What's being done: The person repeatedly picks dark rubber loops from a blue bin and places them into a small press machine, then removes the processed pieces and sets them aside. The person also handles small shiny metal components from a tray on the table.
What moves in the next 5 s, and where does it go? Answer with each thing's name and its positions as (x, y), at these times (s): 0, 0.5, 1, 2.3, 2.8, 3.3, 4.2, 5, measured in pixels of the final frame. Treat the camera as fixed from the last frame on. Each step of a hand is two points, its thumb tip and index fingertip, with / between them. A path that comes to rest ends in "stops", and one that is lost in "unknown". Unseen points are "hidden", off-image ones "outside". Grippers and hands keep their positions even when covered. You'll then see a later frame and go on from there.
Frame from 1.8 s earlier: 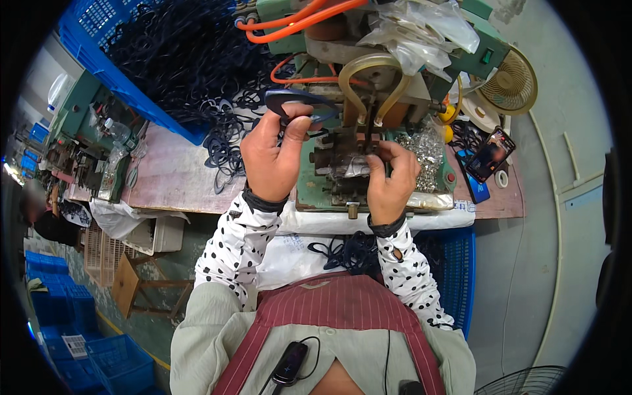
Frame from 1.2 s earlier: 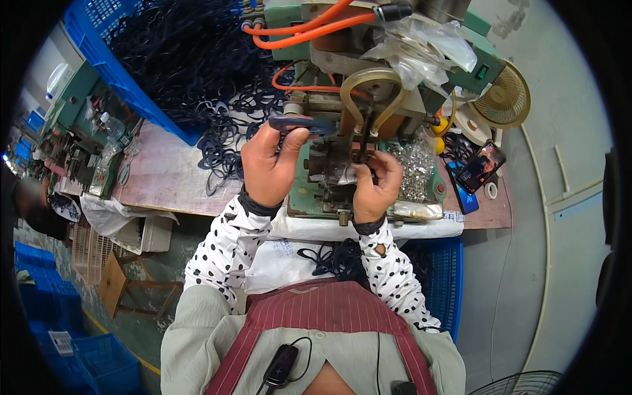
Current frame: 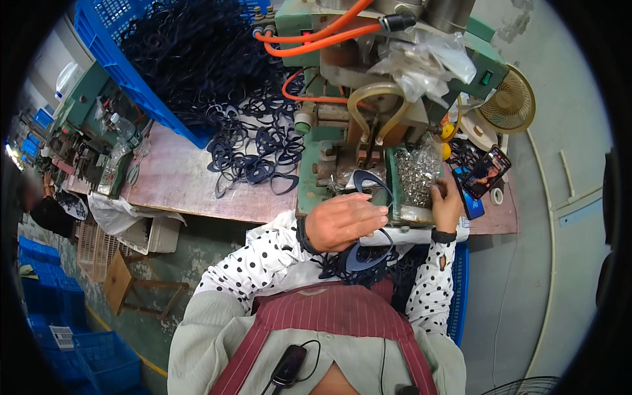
dark blue rubber loop: hidden hidden (224, 150) (369, 225) (371, 222) (374, 221) (374, 221) hidden
dark blue rubber loop: hidden hidden hidden (297, 195) (297, 195) (302, 187) (368, 213) (372, 228)
left hand: (367, 230)/(384, 219) (333, 215)/(345, 206) (244, 146)/(226, 152) (365, 234)/(387, 224) (364, 228)/(389, 219) (300, 192)/(288, 181) (356, 215)/(376, 206) (366, 237)/(391, 229)
right hand: (432, 187)/(438, 180) (426, 182)/(427, 180) (424, 185)/(426, 182) (390, 166)/(405, 148) (418, 191)/(426, 189) (424, 185)/(426, 185) (406, 174)/(406, 166) (396, 168)/(412, 150)

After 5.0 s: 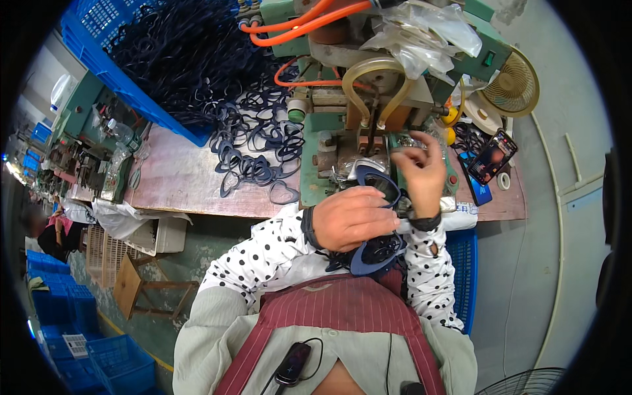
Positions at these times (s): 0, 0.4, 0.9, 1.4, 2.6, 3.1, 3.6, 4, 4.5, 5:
dark blue rubber loop: (376, 219) (375, 213) (378, 210) (378, 210) (370, 205) hidden hidden hidden hidden hidden
dark blue rubber loop: hidden hidden hidden (256, 167) (292, 127) (369, 218) (370, 213) stops
dark blue rubber loop: hidden hidden hidden hidden hidden hidden hidden hidden (232, 157) (231, 137)
left hand: (370, 230)/(396, 221) (368, 223)/(395, 216) (309, 187)/(304, 184) (276, 173)/(263, 175) (306, 135)/(311, 133) (371, 203)/(375, 206) (370, 193)/(371, 194) (352, 207)/(355, 209) (255, 156)/(243, 163) (249, 147)/(241, 151)
right hand: (399, 156)/(415, 137) (424, 179)/(433, 173) (439, 170)/(439, 169) (433, 169)/(434, 167) (367, 161)/(388, 136) (405, 152)/(419, 133) (432, 177)/(440, 170) (433, 170)/(434, 169) (435, 170)/(438, 166) (408, 162)/(407, 155)

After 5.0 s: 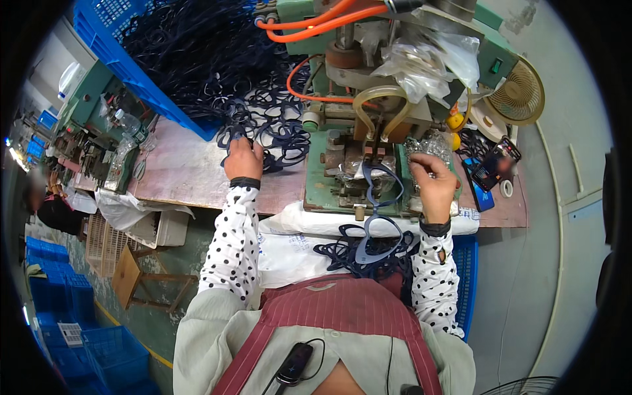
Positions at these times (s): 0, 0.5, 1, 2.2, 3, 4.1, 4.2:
dark blue rubber loop: (238, 132) (232, 129) (336, 266) (380, 212) (374, 213) hidden hidden
left hand: (256, 143)/(248, 147) (237, 148)/(243, 139) (321, 287)/(335, 288) (372, 220)/(388, 210) (387, 223)/(400, 210) (354, 262)/(362, 238) (350, 271)/(359, 242)
right hand: (413, 164)/(412, 157) (376, 161)/(391, 142) (413, 153)/(424, 140) (425, 180)/(432, 177) (438, 173)/(438, 169) (380, 157)/(396, 137) (383, 157)/(397, 137)

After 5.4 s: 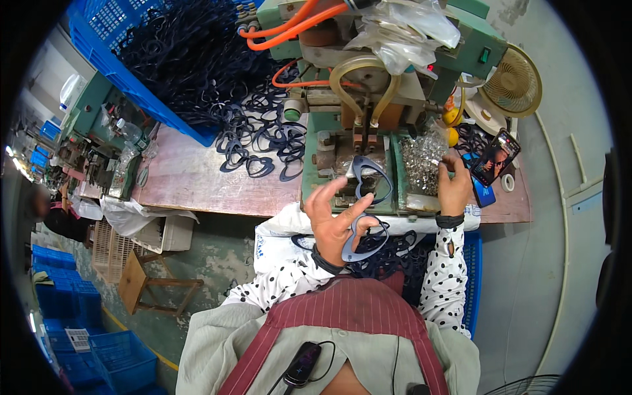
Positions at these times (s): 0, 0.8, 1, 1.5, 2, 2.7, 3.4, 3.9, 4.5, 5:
dark blue rubber loop: hidden hidden hidden (238, 149) (236, 141) (264, 142) (304, 111) (302, 114) (306, 114) (373, 217)
left hand: (379, 218)/(367, 191) (384, 225)/(374, 197) (385, 224)/(377, 195) (255, 155)/(245, 155) (252, 154)/(247, 155) (261, 144)/(260, 136) (308, 114)/(308, 106) (303, 116)/(304, 112) (304, 117)/(305, 112) (367, 223)/(383, 213)
right hand: (443, 166)/(445, 159) (440, 171)/(445, 166) (423, 177)/(430, 172) (435, 167)/(438, 165) (432, 169)/(434, 163) (424, 157)/(421, 150) (415, 153)/(418, 144) (371, 163)/(376, 155) (366, 162)/(387, 138) (400, 152)/(416, 131)

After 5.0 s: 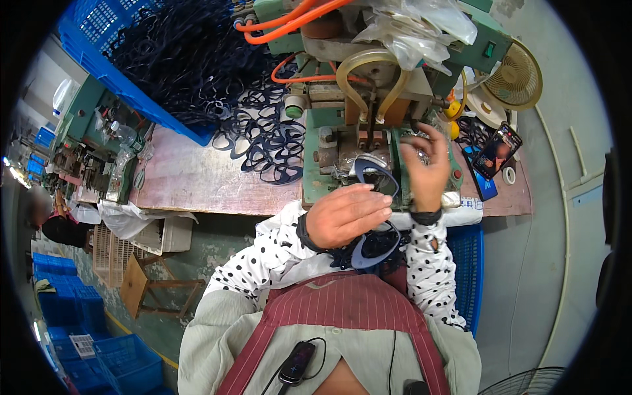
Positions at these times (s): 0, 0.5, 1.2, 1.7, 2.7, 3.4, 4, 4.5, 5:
dark blue rubber loop: hidden hidden (259, 155) (240, 155) (296, 106) (315, 103) (309, 101) (316, 101) (365, 194)
left hand: (370, 221)/(387, 211) (362, 215)/(386, 204) (274, 161)/(266, 164) (245, 163)/(237, 163) (300, 113)/(302, 108) (308, 115)/(308, 108) (301, 115)/(305, 108) (306, 115)/(306, 108) (357, 205)/(368, 193)
right hand: (402, 147)/(418, 126) (403, 159)/(399, 143) (430, 163)/(436, 160) (442, 161)/(443, 157) (367, 157)/(381, 137) (363, 154)/(386, 133) (368, 157)/(390, 130) (369, 156)/(388, 132) (367, 152)/(386, 129)

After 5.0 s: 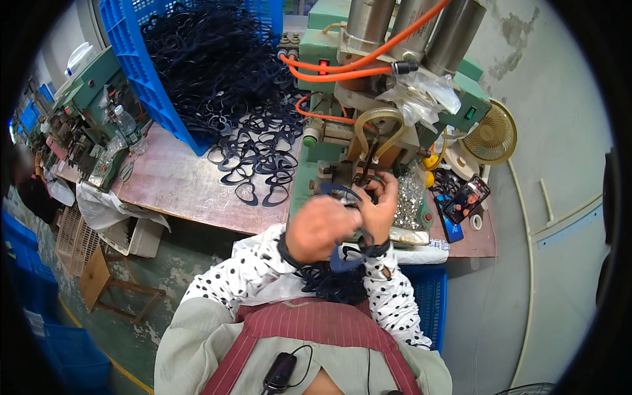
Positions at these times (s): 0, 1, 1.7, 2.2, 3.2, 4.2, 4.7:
dark blue rubber loop: (348, 225) (361, 235) (361, 235) hidden hidden hidden hidden
dark blue rubber loop: hidden hidden (242, 192) (352, 240) stops
dark blue rubber loop: hidden hidden hidden hidden hidden (262, 160) (244, 184)
left hand: (345, 230)/(358, 218) (319, 219)/(324, 212) (238, 192)/(232, 190) (352, 235)/(372, 224) (353, 240)/(375, 234) (259, 171)/(270, 160) (255, 167)/(251, 164)
right hand: (355, 188)/(374, 171) (412, 209)/(412, 205) (412, 209)/(413, 206) (373, 202)/(374, 193) (409, 191)/(421, 182) (411, 209)/(413, 206) (403, 205)/(405, 199)

